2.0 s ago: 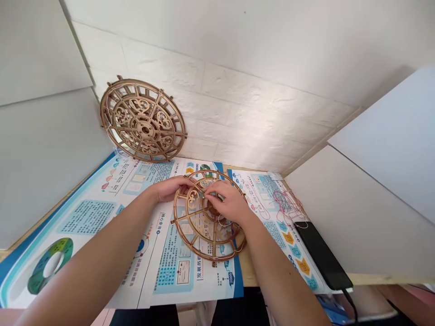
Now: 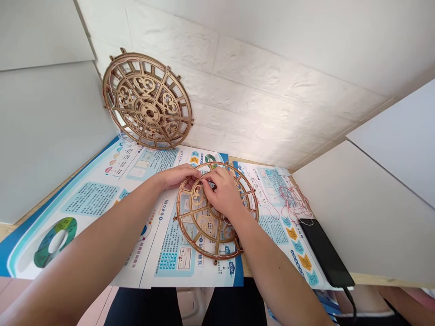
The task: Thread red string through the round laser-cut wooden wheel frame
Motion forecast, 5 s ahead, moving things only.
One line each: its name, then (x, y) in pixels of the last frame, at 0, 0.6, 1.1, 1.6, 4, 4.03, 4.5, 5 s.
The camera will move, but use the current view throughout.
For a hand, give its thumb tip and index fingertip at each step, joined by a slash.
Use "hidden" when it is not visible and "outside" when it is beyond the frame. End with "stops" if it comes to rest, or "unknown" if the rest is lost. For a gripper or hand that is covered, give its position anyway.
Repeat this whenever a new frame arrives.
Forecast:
right hand: (205, 179)/(203, 183) (201, 183)/(199, 186) (202, 183)/(197, 187) (207, 182)/(200, 183) (212, 190)/(215, 178) (213, 189)/(216, 178) (216, 181)/(212, 181) (210, 181)/(203, 179)

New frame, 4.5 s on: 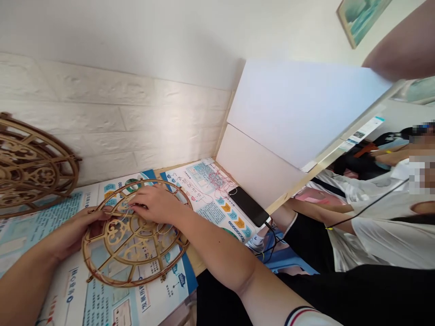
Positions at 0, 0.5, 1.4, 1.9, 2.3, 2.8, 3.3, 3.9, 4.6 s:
round wooden wheel frame with open spokes: (138, 231) (145, 225) (140, 218) (139, 220) (138, 221) (138, 222) (143, 218) stops
right hand: (129, 207)/(128, 209) (121, 211)/(111, 214) (114, 223)/(114, 225) (116, 235)/(117, 236) (118, 230)/(120, 237) (120, 228)/(122, 235) (120, 231)/(118, 236) (120, 232)/(115, 238) (124, 233)/(118, 241)

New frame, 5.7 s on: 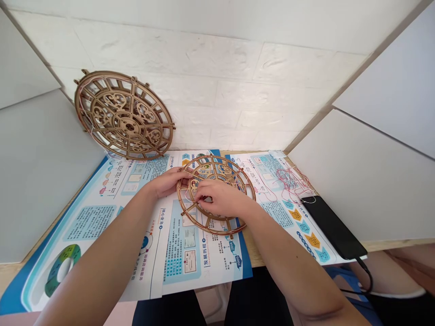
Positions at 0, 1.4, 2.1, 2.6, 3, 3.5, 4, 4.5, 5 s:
round wooden wheel frame with open spokes: (215, 193) (219, 172) (211, 167) (208, 167) (204, 157) (198, 149) (198, 149) (198, 150) (203, 148)
thin red string: (194, 200) (197, 182) (207, 169) (209, 168) (211, 165) (206, 176) (208, 174) (208, 177) (212, 171)
left hand: (195, 176)/(196, 175) (193, 188)/(201, 168) (200, 176)/(198, 158) (197, 176)/(195, 156) (191, 169)/(183, 149) (184, 165)/(175, 147) (184, 166)/(174, 146) (186, 166)/(175, 147) (191, 169)/(181, 148)
right hand: (200, 200)/(196, 206) (198, 183)/(201, 183) (213, 172)/(206, 166) (214, 170)/(211, 168) (215, 166)/(217, 162) (212, 179)/(205, 174) (211, 176)/(207, 172) (211, 180)/(208, 175) (213, 180)/(211, 170)

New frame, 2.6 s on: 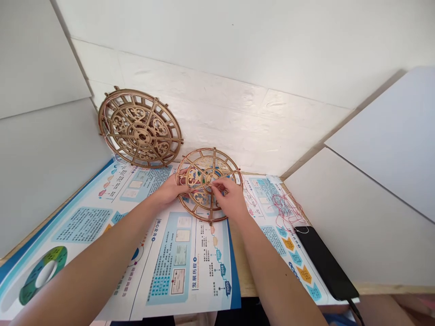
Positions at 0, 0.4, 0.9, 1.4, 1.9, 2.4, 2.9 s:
round wooden wheel frame with open spokes: (209, 184) (207, 174) (201, 166) (201, 166) (202, 166) (206, 166) (202, 166)
thin red string: (209, 185) (212, 183) (206, 192) (207, 191) (207, 193) (212, 188) (209, 191)
left hand: (197, 192)/(198, 172) (192, 184)/(187, 164) (187, 179)/(180, 160) (186, 179)/(180, 160) (188, 180)/(181, 160) (193, 184)/(186, 163) (191, 181)/(182, 161)
right hand: (214, 187)/(211, 185) (216, 185)/(217, 181) (210, 195)/(205, 190) (209, 193)/(207, 188) (210, 197)/(207, 191) (212, 197)/(211, 187) (208, 194)/(210, 192)

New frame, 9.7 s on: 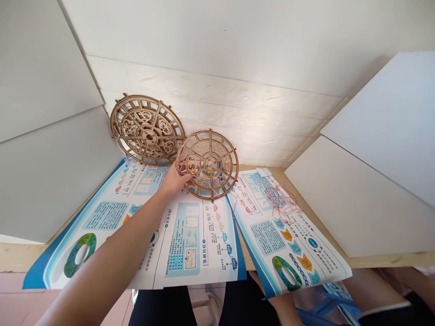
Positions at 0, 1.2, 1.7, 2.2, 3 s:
black smartphone: hidden hidden hidden (278, 306) (201, 304)

